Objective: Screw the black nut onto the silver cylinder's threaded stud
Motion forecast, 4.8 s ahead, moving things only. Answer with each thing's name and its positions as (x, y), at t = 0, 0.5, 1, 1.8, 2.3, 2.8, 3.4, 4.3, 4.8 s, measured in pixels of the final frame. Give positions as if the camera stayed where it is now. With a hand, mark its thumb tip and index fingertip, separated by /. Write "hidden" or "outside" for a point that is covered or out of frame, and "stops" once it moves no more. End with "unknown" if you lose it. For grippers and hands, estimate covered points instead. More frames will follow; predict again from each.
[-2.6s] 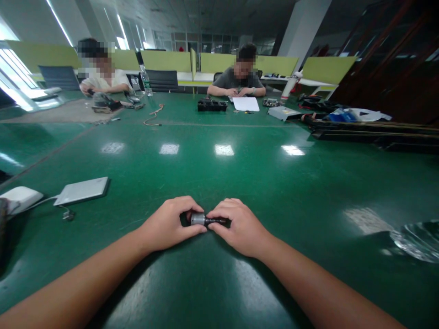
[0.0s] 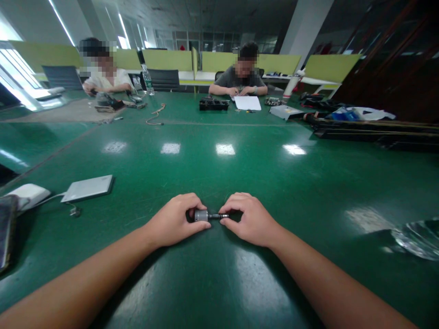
right hand: (223, 219)/(221, 217) (230, 214)/(227, 213) (219, 219)/(215, 211) (214, 220)/(210, 217) (216, 220)/(212, 218) (217, 220)/(216, 217) (221, 217)/(219, 214) (221, 216)/(218, 211) (215, 222)/(210, 218)

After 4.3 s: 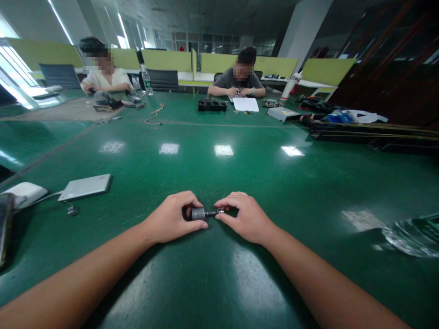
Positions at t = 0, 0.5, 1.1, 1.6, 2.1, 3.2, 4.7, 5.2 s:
right hand: (217, 215)/(215, 210) (211, 220)/(206, 216) (212, 220)/(208, 217) (214, 220)/(211, 218) (213, 221)/(212, 217) (217, 220)/(216, 217) (209, 221)/(207, 216) (211, 221)/(208, 217)

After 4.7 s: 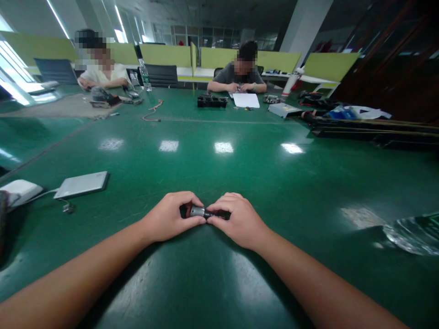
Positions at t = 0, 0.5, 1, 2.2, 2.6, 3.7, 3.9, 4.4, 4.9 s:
right hand: (207, 220)/(205, 215) (210, 219)/(206, 215) (213, 220)/(210, 216) (219, 219)/(216, 217) (221, 217)/(217, 215) (211, 219)/(207, 215) (209, 219)/(205, 216) (210, 220)/(208, 216) (212, 220)/(209, 217)

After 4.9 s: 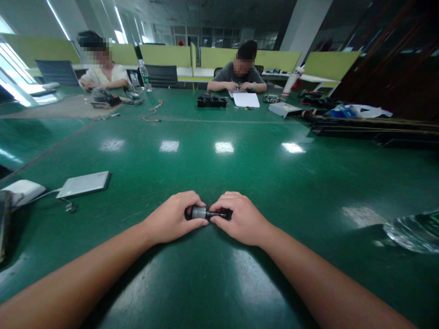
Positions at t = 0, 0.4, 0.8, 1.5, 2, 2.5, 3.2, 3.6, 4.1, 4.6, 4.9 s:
right hand: (212, 219)/(210, 216) (213, 218)/(211, 215) (215, 218)/(213, 216) (217, 218)/(215, 216) (219, 218)/(216, 215) (230, 211)/(227, 210) (211, 217)/(208, 212) (209, 218)/(206, 213) (213, 218)/(208, 215) (215, 219)/(210, 216) (216, 218)/(211, 215)

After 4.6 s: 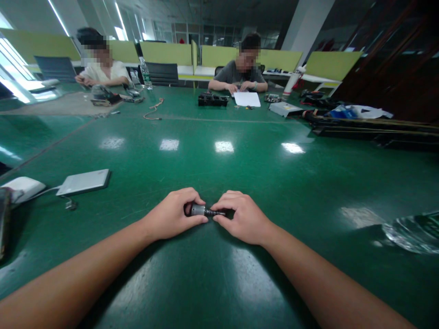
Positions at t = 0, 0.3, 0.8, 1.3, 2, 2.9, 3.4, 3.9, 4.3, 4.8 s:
right hand: (215, 217)/(210, 214) (216, 216)/(211, 213) (218, 216)/(213, 214) (221, 216)/(216, 214) (222, 215)/(219, 213) (225, 213)/(223, 210) (215, 214)/(214, 211) (210, 216)/(206, 211) stops

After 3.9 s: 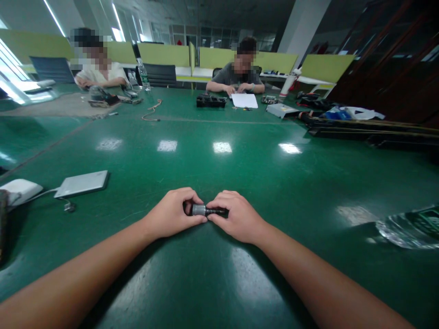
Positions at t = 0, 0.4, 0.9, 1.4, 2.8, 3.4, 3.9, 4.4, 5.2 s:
right hand: (210, 216)/(206, 211) (210, 216)/(207, 213) (211, 216)/(208, 213) (212, 217)/(209, 214) (215, 216)/(212, 213) (220, 215)/(215, 213) (223, 213)/(220, 212) (227, 210)/(224, 209) (211, 215)/(207, 213)

